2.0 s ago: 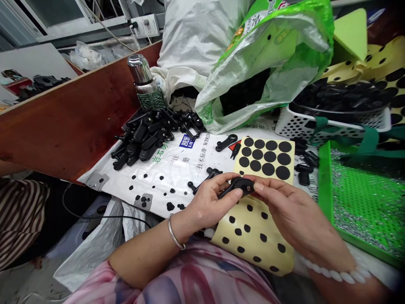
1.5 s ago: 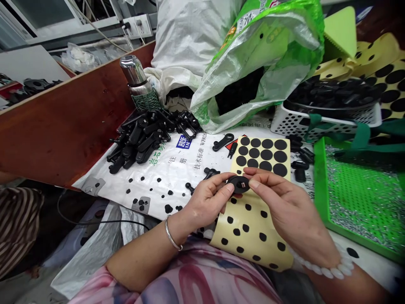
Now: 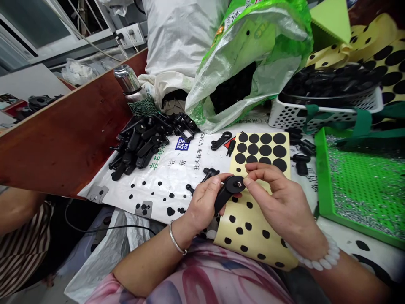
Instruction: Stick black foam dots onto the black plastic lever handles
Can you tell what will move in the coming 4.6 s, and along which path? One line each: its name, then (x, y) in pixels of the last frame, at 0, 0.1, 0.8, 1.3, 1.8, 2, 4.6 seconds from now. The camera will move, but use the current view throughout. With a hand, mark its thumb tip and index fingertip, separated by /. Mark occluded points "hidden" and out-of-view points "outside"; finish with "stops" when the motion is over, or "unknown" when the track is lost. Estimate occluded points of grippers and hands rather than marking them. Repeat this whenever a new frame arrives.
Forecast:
black plastic lever handle: (228, 191) (230, 191) (242, 207) (209, 173) stops
black foam dot: (235, 184) (236, 184) (234, 195) hidden hidden hidden hidden
black foam dot: (279, 165) (279, 165) (279, 165) (279, 165) (283, 182) (283, 182) hidden
left hand: (219, 176)/(234, 178) (225, 179)/(234, 178) (237, 182)/(231, 186) (211, 168)/(203, 165) (271, 207)/(263, 174) (278, 216)/(269, 179) (204, 159)/(207, 152)
right hand: (246, 177)/(246, 183) (246, 178)/(246, 183) (243, 191)/(235, 188) (282, 178)/(281, 184) (281, 176)/(279, 178) (282, 179)/(281, 183) unknown

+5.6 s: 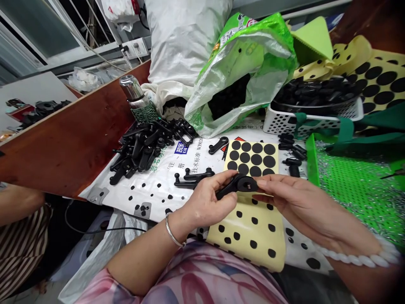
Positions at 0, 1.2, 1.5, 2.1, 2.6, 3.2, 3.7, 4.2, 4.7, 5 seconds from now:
black plastic lever handle: (235, 185) (231, 183) (228, 186) (224, 187) (228, 183) (233, 189) (229, 190) (193, 178) (204, 178) (211, 183)
black foam dot: (247, 184) (239, 181) (238, 180) (235, 179) (238, 178) (241, 183) (236, 184) (200, 171) hidden hidden
left hand: (236, 195)/(239, 173) (232, 187)/(235, 173) (228, 169)/(234, 174) (226, 167)/(232, 175) (236, 173)/(233, 172) (239, 178)/(240, 178) (232, 175)/(239, 179) (195, 162)/(205, 167) (209, 170)/(204, 167) (227, 172)/(219, 156)
right hand: (253, 179)/(253, 185) (244, 176)/(246, 183) (246, 175)/(246, 182) (244, 172)/(243, 179) (247, 172)/(246, 178) (245, 168)/(247, 181) (244, 181)/(239, 179) (248, 172)/(243, 183) (248, 167)/(244, 171) (246, 167)/(244, 170)

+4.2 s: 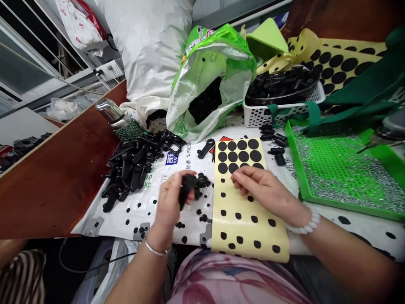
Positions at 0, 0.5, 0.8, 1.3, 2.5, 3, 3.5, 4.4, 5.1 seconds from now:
black plastic lever handle: (186, 188) (199, 184) (206, 188) (206, 188) (206, 188) (206, 188) (206, 188) hidden hidden
black plastic lever handle: hidden hidden hidden hidden hidden (135, 144) (192, 167) (215, 179) (215, 180)
black foam dot: (234, 168) (234, 168) (234, 168) (234, 171) hidden hidden (236, 181) (216, 179) (215, 178)
left hand: (182, 173)/(194, 176) (200, 176)/(196, 173) (217, 175)/(207, 161) (242, 199)/(231, 162) (140, 154)/(136, 148) (139, 146)/(140, 146) (198, 165)/(191, 158) (220, 191)/(220, 165) (225, 190)/(221, 166)
right hand: (235, 172)/(234, 183) (237, 165)/(235, 169) (235, 165)/(235, 168) (236, 165)/(237, 171) unknown

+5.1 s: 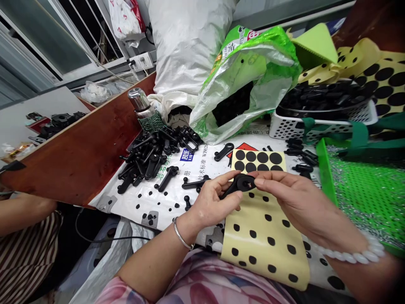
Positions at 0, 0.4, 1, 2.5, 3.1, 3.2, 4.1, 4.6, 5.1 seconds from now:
black plastic lever handle: (235, 185) (235, 182) (234, 177) hidden (199, 165) stops
black plastic lever handle: (167, 178) (167, 178) (167, 178) (167, 178) (167, 178) (167, 178) (168, 170) (204, 182) (206, 185)
black foam dot: (246, 182) (244, 181) (238, 175) hidden hidden hidden hidden hidden hidden
black foam dot: (238, 179) (238, 179) (238, 179) (238, 179) (241, 183) (242, 184) (224, 181) (208, 179) (212, 181)
left hand: (244, 197)/(241, 172) (242, 189)/(241, 171) (237, 175)/(235, 168) (238, 183)/(235, 166) (239, 193)/(237, 177) (238, 194)/(236, 178) (176, 173)/(175, 163) (213, 193)/(212, 170) (217, 197)/(214, 170)
right hand: (251, 178)/(251, 179) (250, 177)/(251, 180) (249, 170)/(249, 172) (241, 173)/(240, 177) (245, 177)/(247, 185) (245, 181)/(247, 189) unknown

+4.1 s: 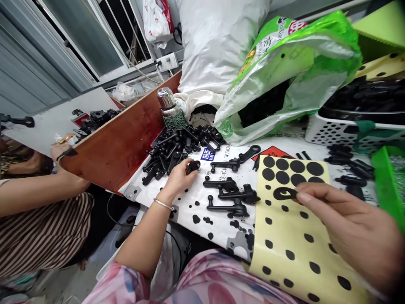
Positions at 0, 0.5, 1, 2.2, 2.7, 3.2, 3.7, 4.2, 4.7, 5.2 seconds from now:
black plastic lever handle: (191, 167) (234, 183) (236, 186) (239, 192) (238, 196) (239, 197) (244, 197) (242, 206) (223, 175) (213, 170)
black foam dot: (255, 185) (242, 180) (245, 183) (247, 182) (247, 186) (248, 189) (251, 191) (249, 207) hidden hidden
left hand: (198, 171)/(197, 161) (241, 195)/(239, 172) (248, 200)/(242, 172) (247, 186)/(248, 176) (246, 185)/(248, 179) (234, 177)/(250, 183) (246, 184)/(254, 184) (248, 202)/(250, 197) (233, 171)/(232, 168) (295, 224)/(295, 190)

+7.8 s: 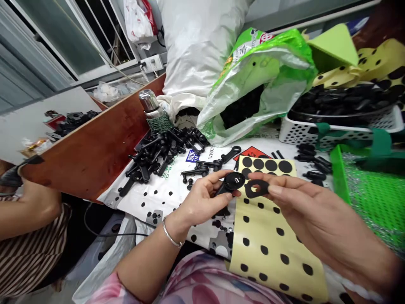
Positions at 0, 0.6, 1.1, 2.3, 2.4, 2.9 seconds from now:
black plastic lever handle: (228, 185) (240, 193) (239, 194) (240, 189) (238, 192) (236, 195)
black foam dot: (256, 188) (254, 189) (250, 191) (246, 187) stops
left hand: (236, 197)/(234, 172) (252, 208)/(247, 179) (255, 204)/(249, 179) (249, 196)/(245, 181) (248, 195)/(244, 181) (242, 182)/(242, 180)
right hand: (264, 184)/(254, 180) (264, 185)/(258, 188) (257, 188)/(258, 189) (254, 184)/(259, 185) (251, 183)/(260, 178) (246, 188)/(246, 182)

